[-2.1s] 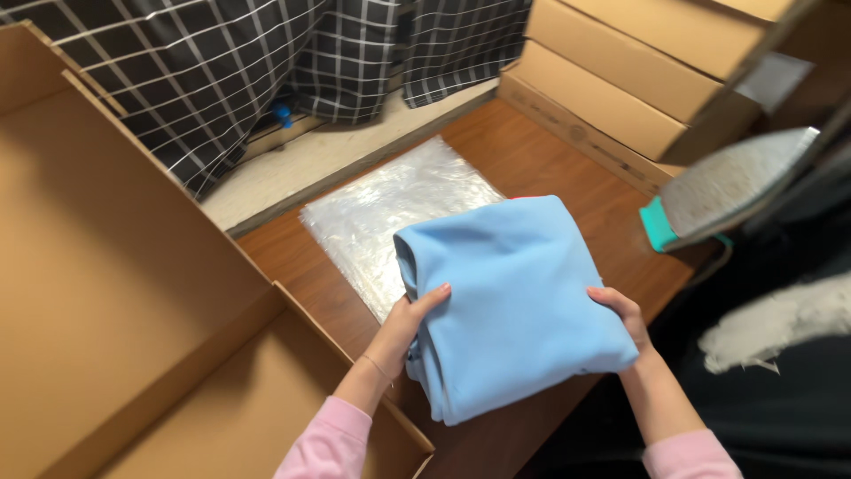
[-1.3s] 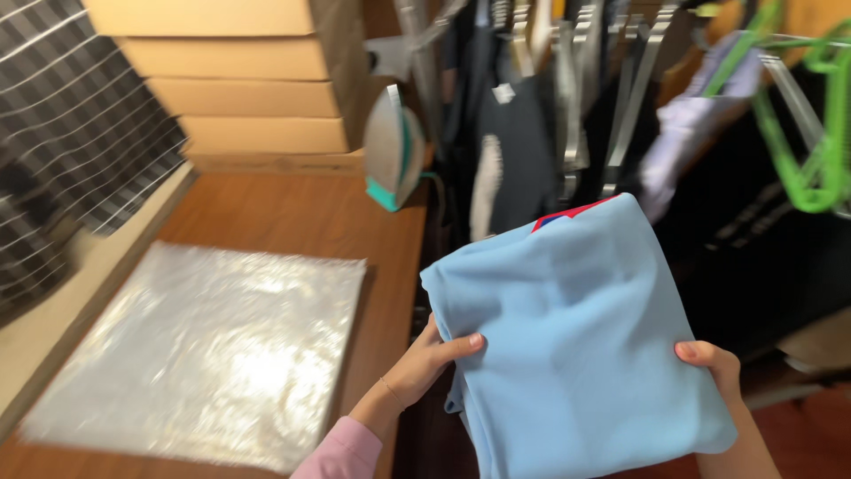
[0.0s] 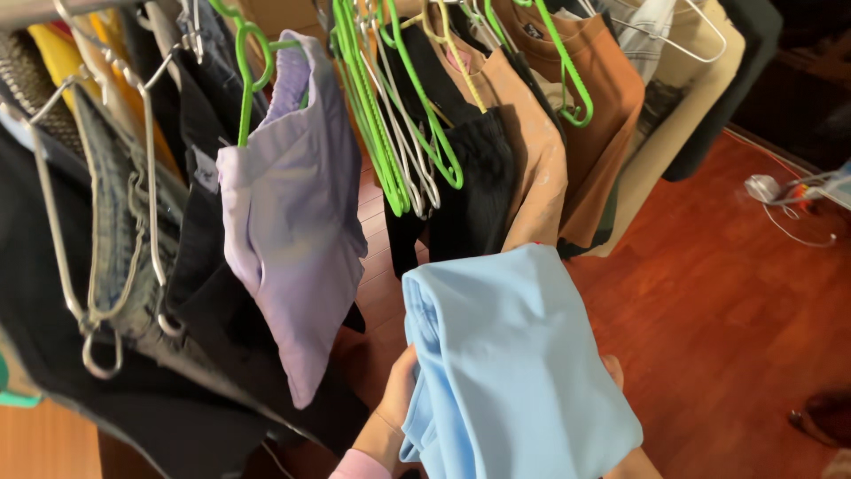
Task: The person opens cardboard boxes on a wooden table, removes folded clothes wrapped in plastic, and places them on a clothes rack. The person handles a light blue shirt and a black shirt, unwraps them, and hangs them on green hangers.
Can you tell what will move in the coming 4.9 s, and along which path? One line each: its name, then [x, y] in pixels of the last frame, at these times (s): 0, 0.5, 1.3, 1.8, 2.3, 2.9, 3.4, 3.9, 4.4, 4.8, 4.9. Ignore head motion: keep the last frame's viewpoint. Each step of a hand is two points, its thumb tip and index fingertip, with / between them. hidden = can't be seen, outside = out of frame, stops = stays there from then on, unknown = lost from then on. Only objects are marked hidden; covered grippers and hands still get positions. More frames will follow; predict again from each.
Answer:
light blue shirt: [512, 366] [437, 364] [355, 371] [342, 379] [388, 389] [420, 419] [415, 405] [424, 403] [415, 403] [413, 418] [419, 422]
left hand: [439, 351]/[460, 347] [409, 292]/[433, 305] [391, 320]/[350, 333] [334, 270]/[336, 276] [400, 350]/[384, 307] [419, 366]/[402, 371] [378, 352]/[372, 320] [377, 370]/[390, 353] [382, 348]/[394, 330] [393, 336]/[393, 330] [373, 353]/[397, 342]
right hand: [592, 401]/[572, 400] [527, 361]/[487, 358] [457, 335]/[459, 312] [377, 424]/[386, 382] [429, 341]/[428, 343] [438, 390]/[452, 362] [460, 364]/[467, 351] [475, 338]/[482, 325] [447, 351]/[454, 345] [418, 373]/[418, 376] [461, 357]/[457, 361]

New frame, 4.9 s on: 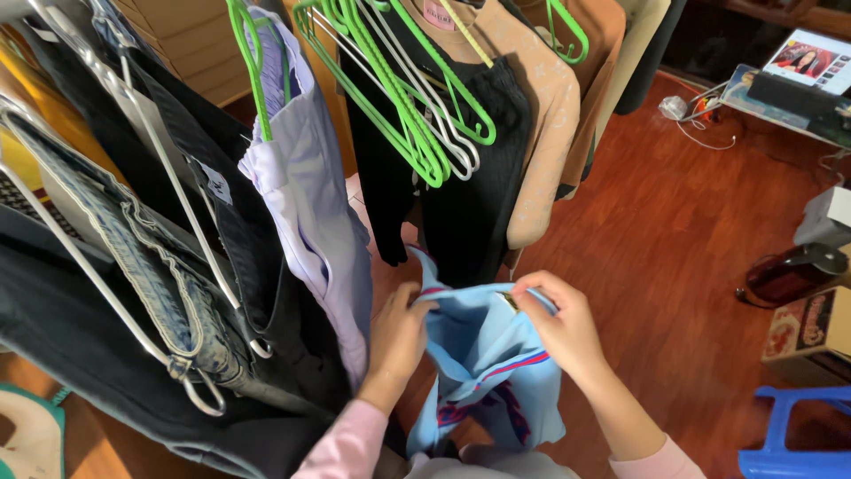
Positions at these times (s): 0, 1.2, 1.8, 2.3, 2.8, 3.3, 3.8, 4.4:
light blue shirt: [487, 366] [391, 356] [417, 347] [432, 307] [430, 256] [462, 329] [452, 357] [429, 363]
green plastic hanger: hidden [388, 69] [500, 247] [541, 309] [516, 257] [530, 290] [535, 286] [468, 295]
left hand: [413, 322]/[435, 304] [345, 307]/[346, 280] [384, 296]/[382, 274] [414, 277]/[417, 261] [477, 280]/[479, 243] [472, 279]/[438, 276] [461, 294]/[440, 302] [402, 329]/[391, 323]
right hand: [518, 292]/[514, 297] [404, 85]/[419, 91] [594, 298]/[589, 295] [627, 395]/[625, 388] [558, 327]/[539, 317] [602, 337]/[594, 343] [535, 310]/[541, 295] [544, 312]/[548, 290]

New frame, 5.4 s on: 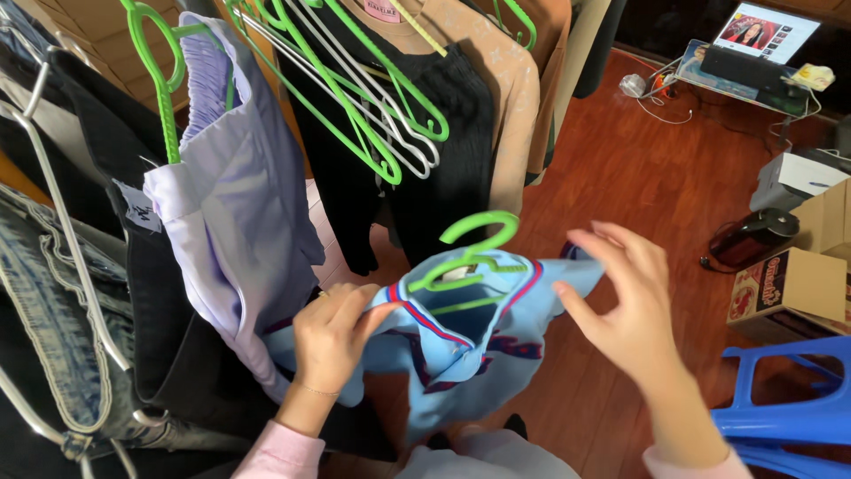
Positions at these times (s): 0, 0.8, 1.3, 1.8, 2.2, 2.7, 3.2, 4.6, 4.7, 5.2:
light blue shirt: [459, 339] [496, 331] [481, 363] [364, 277] [332, 243] [335, 220] [370, 272] hidden hidden hidden
green plastic hanger: [463, 270] [566, 255] [421, 275] [253, 80] [185, 46] [196, 40] [196, 40] hidden hidden hidden
left hand: [396, 308]/[376, 296] [335, 294]/[336, 275] [281, 197]/[178, 163] [225, 279]/[180, 215] [218, 300]/[159, 222] [266, 318]/[171, 277] [329, 412]/[294, 395] unknown
right hand: [560, 283]/[572, 238] [611, 294]/[614, 295] [461, 340]/[481, 337] [331, 195]/[343, 190] [253, 135]/[274, 139] [352, 195]/[344, 156] [432, 280]/[411, 269] outside outside outside

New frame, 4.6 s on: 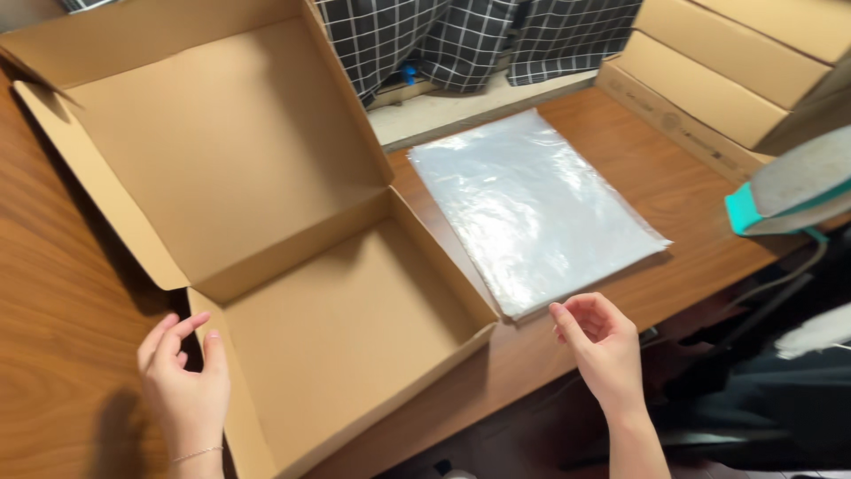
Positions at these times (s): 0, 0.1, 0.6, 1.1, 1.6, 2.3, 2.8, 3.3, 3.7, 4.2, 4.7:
brown cardboard mailer box: [299, 253] [299, 253] [294, 252] [317, 238] [341, 280] [355, 304] [356, 312] [363, 314] [365, 292] [347, 288] [340, 300]
left hand: [210, 338]/[203, 314] [178, 329]/[167, 306] [169, 246]/[163, 229] [159, 204]/[163, 195] [146, 317]/[209, 290] [202, 413]/[240, 393] [242, 441]/[256, 454] [241, 438]/[251, 433] [120, 415]/[170, 356] [126, 376]/[117, 321] [41, 359]/[66, 294]
right hand: [552, 307]/[561, 318] [525, 301]/[533, 313] [471, 284]/[477, 273] [468, 282]/[467, 275] [496, 238]/[483, 240] [513, 292]/[514, 291] [509, 316]/[506, 314] [503, 316]/[507, 305] [570, 223]/[531, 194] [546, 191]/[532, 162] [591, 139]/[554, 119]

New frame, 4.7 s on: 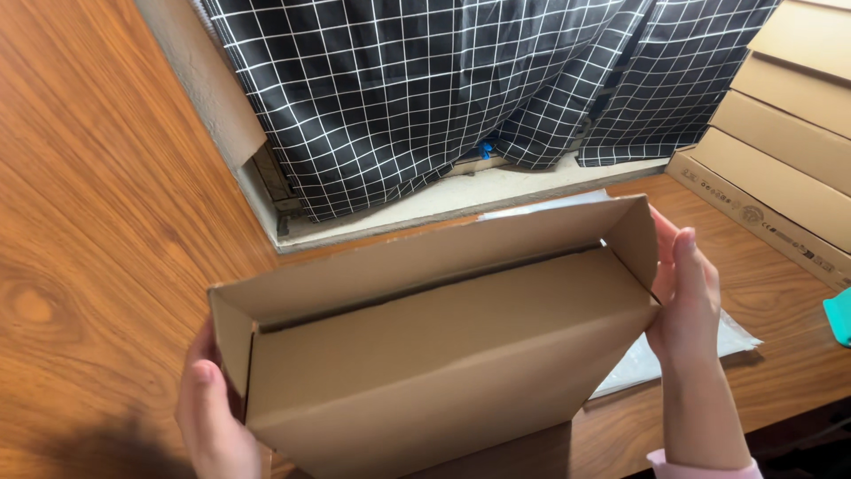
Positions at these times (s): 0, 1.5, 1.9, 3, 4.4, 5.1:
brown cardboard mailer box: [439, 353] [423, 333] [419, 339] outside outside outside
left hand: [203, 365]/[215, 313] [272, 420]/[290, 380] [310, 429]/[307, 420] outside outside outside
right hand: [688, 234]/[645, 209] [575, 343]/[557, 318] [545, 366]/[546, 360] outside outside outside

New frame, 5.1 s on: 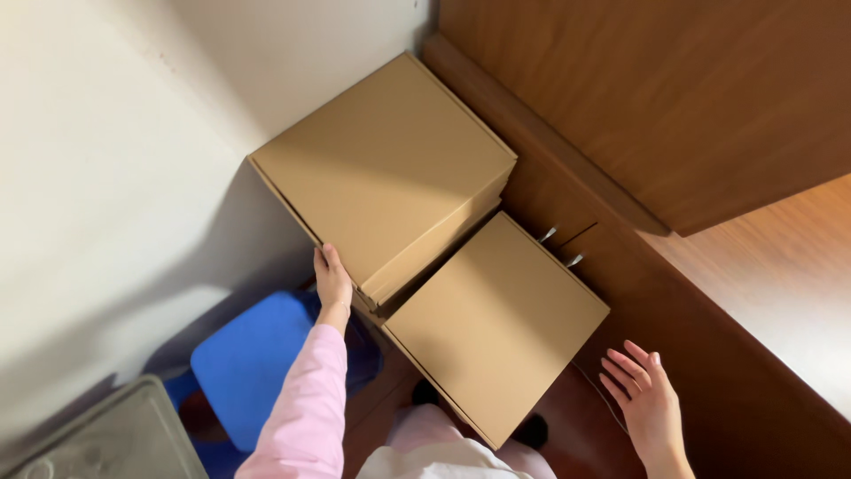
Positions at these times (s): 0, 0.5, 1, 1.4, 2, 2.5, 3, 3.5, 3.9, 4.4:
brown cardboard mailer box: [383, 173] [372, 158] stops
brown cardboard mailer box: [497, 326] [497, 326] [485, 310] [486, 313] [491, 337] [517, 391] [713, 431] outside outside outside
left hand: [325, 247]/[317, 251] [380, 360]/[387, 372] [449, 416]/[461, 423] [471, 408]/[460, 424] [442, 435]/[439, 442] outside [495, 466]/[482, 461] [639, 379]/[616, 376] [658, 274]/[632, 275] [666, 219]/[642, 215]
right hand: [654, 354]/[626, 344] [609, 297]/[609, 300] [577, 286]/[578, 292] [577, 289]/[577, 297] [590, 318]/[589, 319] [646, 390]/[631, 390] outside outside outside outside

